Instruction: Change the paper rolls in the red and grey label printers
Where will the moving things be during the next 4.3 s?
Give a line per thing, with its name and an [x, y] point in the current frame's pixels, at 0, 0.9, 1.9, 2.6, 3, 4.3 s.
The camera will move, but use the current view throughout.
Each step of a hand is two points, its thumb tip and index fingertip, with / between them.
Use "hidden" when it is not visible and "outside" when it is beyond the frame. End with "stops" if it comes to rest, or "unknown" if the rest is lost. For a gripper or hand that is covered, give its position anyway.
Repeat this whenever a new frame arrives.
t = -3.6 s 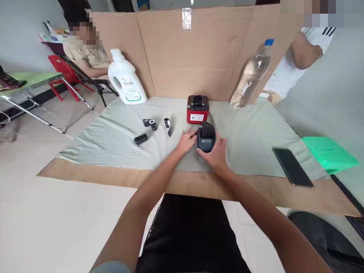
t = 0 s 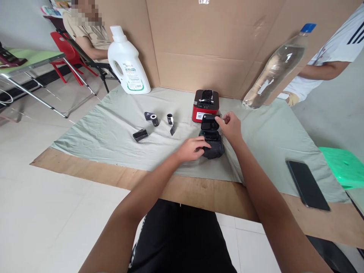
black paper roll with white core: [140, 135] [140, 135] [140, 135] [140, 135] [140, 135] [212, 115]
black paper roll with white core: [211, 135] [207, 128] [197, 126] [155, 128] stops
left hand: [201, 149]/[211, 149] [198, 129]/[200, 125] [195, 130]/[195, 122] [201, 135]/[198, 123] [203, 135]/[202, 125] [198, 131]/[192, 134]
right hand: [217, 117]/[220, 122] [211, 132]/[210, 128] [198, 126]/[198, 122] [154, 129]/[152, 127] [145, 117]/[145, 118] [205, 119]/[207, 116]

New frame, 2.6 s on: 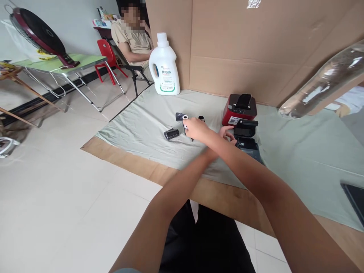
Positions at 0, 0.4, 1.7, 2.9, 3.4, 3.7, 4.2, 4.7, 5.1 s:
black paper roll with white core: [172, 134] [172, 134] [256, 121] [248, 130] [245, 135] [249, 144] [250, 147] hidden hidden
left hand: [236, 141]/[233, 128] [238, 140]/[237, 130] [235, 136]/[227, 138] [241, 143]/[238, 139] [237, 144]/[237, 139] [243, 150]/[243, 143] [245, 152]/[246, 153] [229, 148]/[242, 144] [229, 146]/[239, 135]
right hand: [186, 129]/[184, 127] [182, 117]/[181, 118] [249, 125]/[250, 122] [250, 142]/[252, 139] [247, 145]/[250, 144] [257, 149]/[266, 150] [255, 129]/[251, 130] [251, 148]/[248, 139] [261, 146]/[258, 138]

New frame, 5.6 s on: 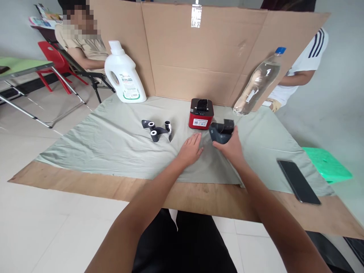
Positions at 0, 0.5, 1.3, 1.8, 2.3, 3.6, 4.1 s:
grey label printer: [221, 133] [229, 120] [236, 123] stops
red label printer: [201, 114] [201, 114] [206, 133] [208, 136] [205, 138] stops
left hand: [202, 147]/[202, 135] [205, 152]/[204, 139] [193, 150]/[194, 127] [191, 147]/[193, 132] [187, 144]/[189, 135] [188, 137]/[193, 142] [188, 138]/[194, 139]
right hand: [213, 141]/[235, 124] [221, 125]/[244, 110] [205, 146]/[214, 125] [206, 151]/[218, 130] [201, 154]/[217, 132] [219, 143]/[215, 131] [217, 113]/[218, 107]

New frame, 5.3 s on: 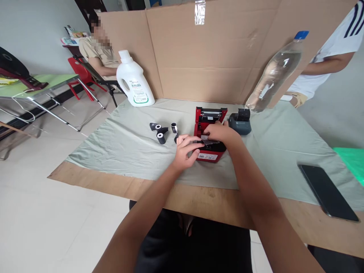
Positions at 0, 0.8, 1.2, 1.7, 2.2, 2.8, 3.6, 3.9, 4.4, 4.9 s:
black paper roll with white core: [208, 138] [191, 136] [186, 133] [185, 133] [182, 133] [182, 133] [175, 133] stops
left hand: [198, 148]/[204, 147] [185, 135]/[185, 135] [186, 137]/[184, 129] [189, 138]/[185, 129] [186, 138]/[180, 124] [186, 137]/[181, 123] [178, 131]/[171, 124] [178, 131]/[172, 125] [180, 133]/[179, 124] [184, 137]/[182, 128]
right hand: [210, 140]/[208, 142] [190, 140]/[187, 136] [189, 135]/[187, 132] [190, 136]/[186, 131] [191, 139]/[184, 134] [188, 140]/[186, 138] [190, 136]/[181, 136] [186, 138]/[177, 130] [183, 139]/[178, 128] [184, 136]/[179, 134]

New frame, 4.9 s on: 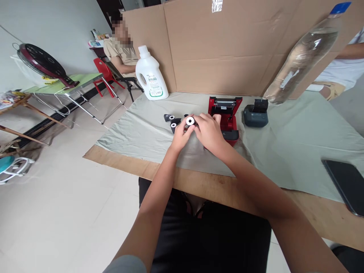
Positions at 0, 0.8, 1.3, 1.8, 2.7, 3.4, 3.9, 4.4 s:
black paper roll with white core: [190, 122] [193, 123] [194, 123] [195, 120] [161, 127] [161, 130] [160, 129] [160, 126]
left hand: [197, 125]/[195, 117] [196, 126]/[191, 118] [197, 128]/[193, 118] [198, 128]/[193, 118] [166, 130]/[162, 130] [169, 132]/[162, 132] [168, 130]/[162, 130] [166, 130]/[161, 126]
right hand: [197, 124]/[192, 123] [198, 125]/[194, 129] [195, 124]/[191, 116] [198, 124]/[191, 112] [176, 160]/[167, 154] [174, 161]/[171, 156] stops

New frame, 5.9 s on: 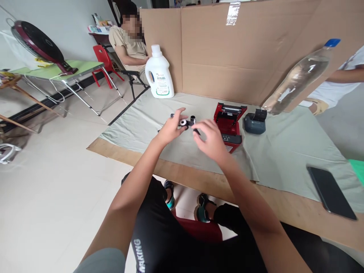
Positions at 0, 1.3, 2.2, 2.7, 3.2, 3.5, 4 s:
black paper roll with white core: [184, 123] [195, 121] [224, 128] [224, 129] [226, 129] [226, 129] hidden
left hand: [184, 128]/[186, 109] [198, 126]/[196, 117] [218, 141]/[221, 140] [220, 138]/[223, 137] [221, 138]/[224, 138] [223, 138]/[225, 139] [223, 136]/[226, 136]
right hand: [193, 133]/[189, 132] [203, 125]/[198, 122] [229, 129]/[229, 127] [229, 132]/[224, 130] [245, 110]/[241, 115] [240, 109]/[236, 107] [238, 125]/[235, 127]

